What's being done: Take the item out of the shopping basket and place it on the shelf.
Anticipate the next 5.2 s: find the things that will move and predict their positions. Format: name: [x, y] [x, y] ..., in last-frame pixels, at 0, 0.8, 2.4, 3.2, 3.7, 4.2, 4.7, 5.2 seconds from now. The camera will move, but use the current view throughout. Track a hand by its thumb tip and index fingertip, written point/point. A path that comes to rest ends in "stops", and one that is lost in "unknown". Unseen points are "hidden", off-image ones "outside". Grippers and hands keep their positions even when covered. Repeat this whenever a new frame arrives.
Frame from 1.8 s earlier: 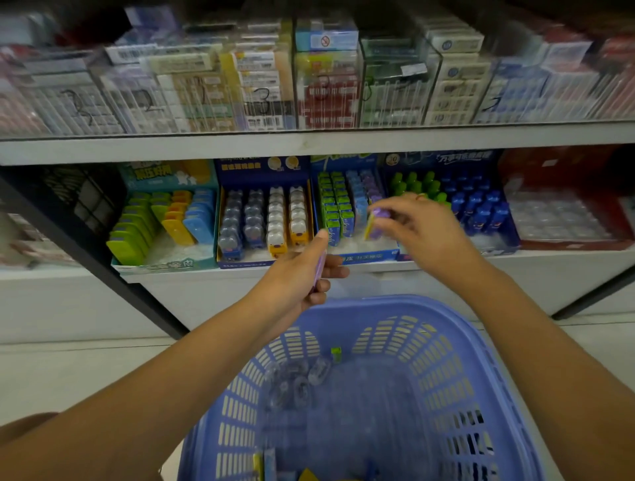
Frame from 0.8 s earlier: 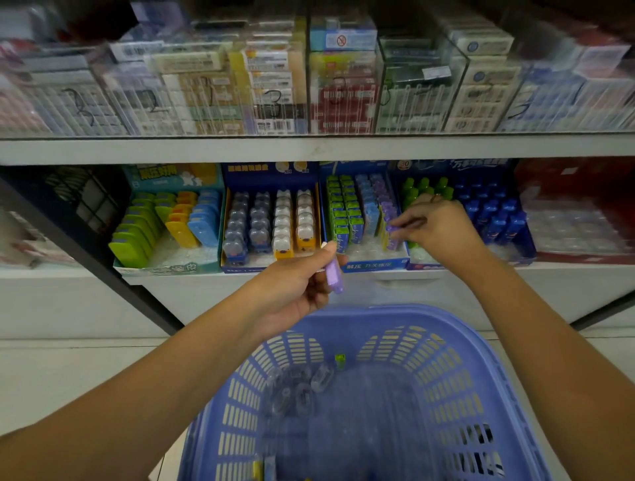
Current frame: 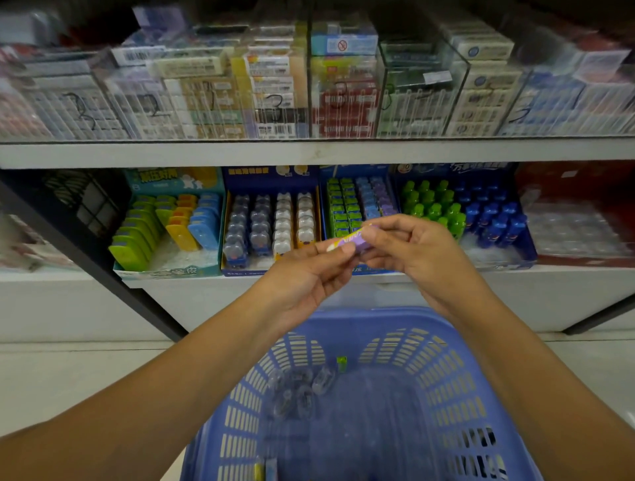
purple and yellow eraser: [350, 241] [393, 245] stops
purple and yellow eraser: [259, 471] [259, 471] hidden [319, 362] [202, 304] [129, 311] [138, 315] [200, 298]
blue and pink eraser: [272, 470] [272, 470] [302, 462] [327, 380] [190, 344] [107, 333] [107, 346] [183, 323]
blue bottle-shaped item: hidden hidden hidden [338, 362] [233, 309] [161, 307] [176, 307] [255, 321]
blue eraser with clear cap: outside outside [370, 471] [352, 376] [276, 258] [258, 252] stops
left hand: [354, 245]/[361, 241] [363, 306]/[367, 252] [308, 474]/outside [345, 373]/[347, 370] [247, 318]/[245, 321] [181, 323]/[184, 321] [193, 331]/[195, 328] [255, 305]/[249, 320]
right hand: [363, 233]/[361, 228] [393, 243]/[395, 233] outside/[376, 473] [351, 370]/[347, 367] [287, 249]/[288, 236] [258, 251]/[261, 236] [219, 268]/[212, 247] [251, 336]/[249, 301]

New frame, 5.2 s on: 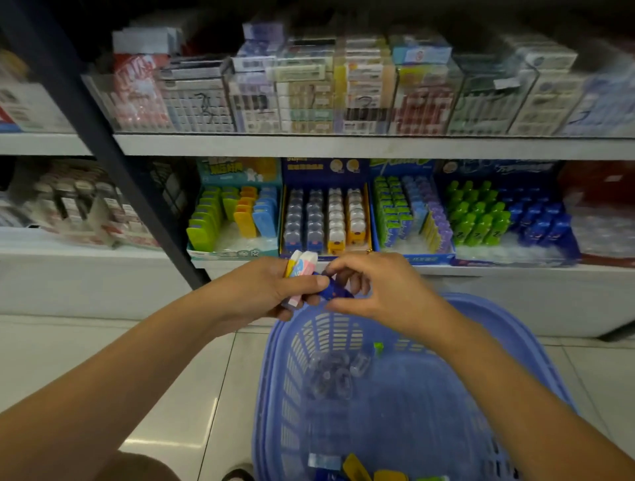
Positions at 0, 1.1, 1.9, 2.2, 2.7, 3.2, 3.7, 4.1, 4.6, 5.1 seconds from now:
purple and yellow eraser: [292, 266] [407, 270] [418, 272] [387, 269] [363, 254] [362, 257] [368, 255] [387, 253] [410, 273] [427, 230]
blue and pink eraser: [303, 275] [418, 280] [438, 279] [413, 273] [380, 235] [422, 223] [422, 222] [420, 224] [429, 225] hidden
blue bottle-shaped item: [332, 290] [535, 224] [517, 226] stops
left hand: [328, 279]/[324, 291] [450, 280]/[431, 289] [440, 278]/[451, 277] [414, 271]/[422, 272] [378, 243]/[388, 241] [364, 233]/[391, 245] [367, 235]/[388, 244] [380, 245]/[389, 243] [402, 260]/[406, 267] [408, 289]/[411, 245]
right hand: [322, 306]/[321, 276] [537, 221]/[543, 205] [510, 222]/[515, 198] [421, 297]/[410, 251] [392, 248]/[398, 249] [424, 216]/[422, 206] [424, 219]/[420, 206] [420, 220]/[415, 202] [414, 280]/[412, 262] [429, 225]/[429, 213]

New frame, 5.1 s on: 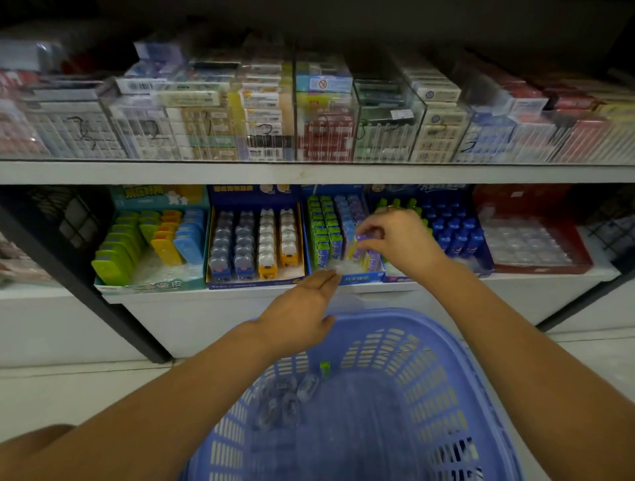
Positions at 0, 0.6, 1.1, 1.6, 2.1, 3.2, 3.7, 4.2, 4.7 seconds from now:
green wrapped eraser: hidden outside outside outside hidden [346, 356] [342, 249] [334, 253] [336, 258]
green wrapped eraser: [325, 369] [325, 369] [325, 369] [325, 369] [319, 384] [328, 359] [298, 316] [288, 288] [304, 291]
flat yellow eraser case: outside outside outside outside outside [315, 394] [260, 358] [255, 327] [275, 332]
left hand: [338, 311]/[341, 265] [337, 313]/[341, 268] [308, 464]/[315, 440] outside outside [331, 356]/[325, 373] [287, 315]/[282, 334] [275, 291]/[278, 306] [294, 293]/[297, 308]
right hand: [357, 245]/[356, 233] [354, 247]/[355, 239] [371, 476]/[360, 452] outside/[370, 480] [335, 387]/[324, 372] [341, 343]/[335, 336] [346, 240]/[348, 231] [337, 247]/[339, 239] [338, 247]/[339, 235]

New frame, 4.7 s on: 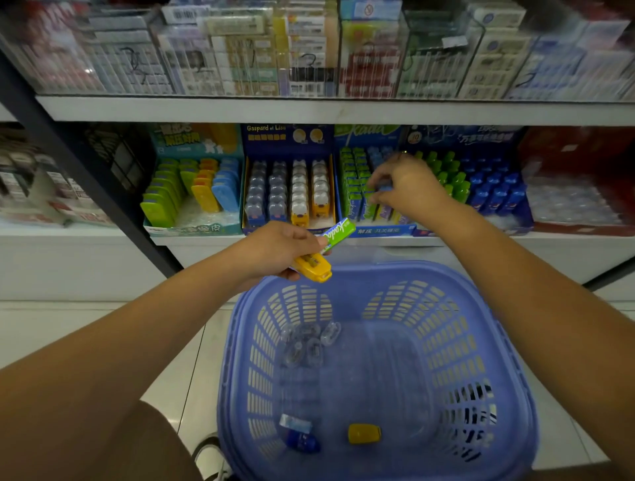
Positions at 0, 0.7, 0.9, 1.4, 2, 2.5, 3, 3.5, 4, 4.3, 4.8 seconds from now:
green wrapped eraser: [337, 235] [370, 203] [374, 197] [365, 208] [367, 207] stops
flat yellow eraser case: [313, 266] [329, 252] [325, 249] [327, 245] [322, 237] [292, 230] [203, 195] [202, 206] stops
left hand: [328, 237]/[330, 251] [337, 240]/[340, 243] [334, 240]/[338, 239] [335, 236]/[339, 236] [323, 245]/[334, 225] [296, 227]/[294, 225] [209, 252]/[202, 211] [214, 252]/[204, 217] [244, 255]/[248, 246] [302, 393]/[309, 379] [312, 414]/[307, 405]
right hand: [370, 198]/[371, 186] [381, 198]/[383, 188] [379, 184]/[372, 177] [343, 194]/[366, 202] [345, 199]/[363, 223] [287, 251]/[276, 216] [211, 193]/[203, 176] [200, 191]/[208, 193] [262, 258]/[270, 251] [357, 407]/[344, 382] [360, 401]/[356, 397]

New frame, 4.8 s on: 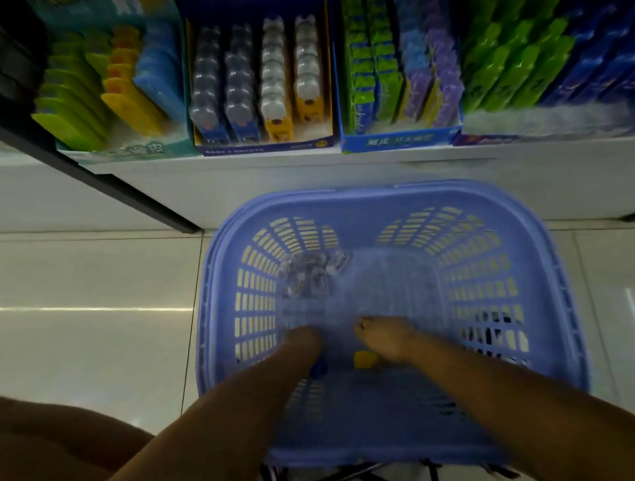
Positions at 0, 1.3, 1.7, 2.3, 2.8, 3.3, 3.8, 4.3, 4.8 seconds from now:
flat yellow eraser case: [366, 359] [323, 185] [97, 93] [102, 130] [127, 128] stops
blue bottle-shaped item: [319, 368] [214, 214] [7, 206] outside outside [83, 165] [354, 107] [585, 88] [581, 97]
blue and pink eraser: hidden hidden [49, 245] outside outside [83, 162] [267, 139] [353, 172] [354, 161]
left hand: [317, 344]/[313, 334] [264, 186]/[264, 208] [66, 179]/[94, 197] outside/[33, 192] [0, 179]/[66, 184] [126, 178]/[110, 182] [287, 126]/[302, 162] [364, 139]/[398, 174] [363, 137]/[405, 162]
right hand: [368, 332]/[364, 326] [324, 177]/[326, 148] [120, 93]/[102, 54] [128, 133]/[107, 117] [145, 106]/[129, 93] [147, 105]/[128, 94] [373, 100]/[377, 61] [591, 86]/[602, 52] [581, 99]/[595, 61]

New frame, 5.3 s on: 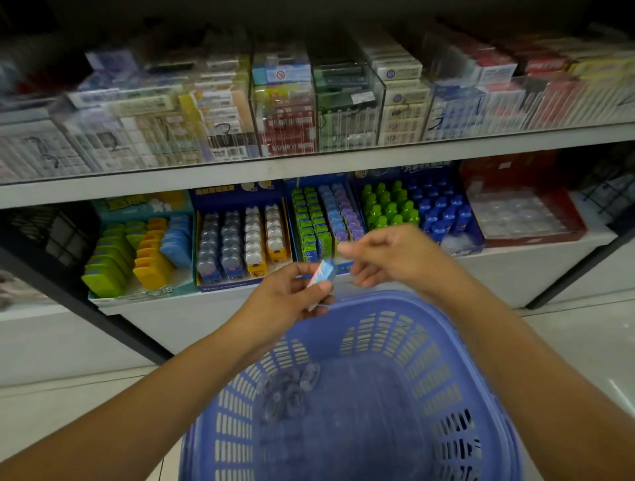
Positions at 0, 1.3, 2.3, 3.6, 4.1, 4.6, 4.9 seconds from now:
blue and pink eraser: [320, 279] [343, 249] stops
clear plastic case: [310, 376] [310, 376] [323, 383] [536, 183] [501, 181] [519, 178] [534, 176]
bunch of clear plastic cases: [284, 402] [284, 402] [287, 396] [468, 240] [464, 240] [465, 235] [472, 238]
left hand: [327, 281]/[328, 273] [296, 334]/[302, 331] [303, 400]/[264, 402] [498, 250]/[486, 247] [494, 250]/[479, 246] [490, 251]/[478, 242] [479, 246]/[465, 230]
right hand: [337, 252]/[344, 261] [319, 335]/[322, 324] [325, 382]/[322, 376] [522, 182]/[532, 175] [497, 184]/[498, 177] [482, 180]/[484, 182] [468, 222]/[466, 215]

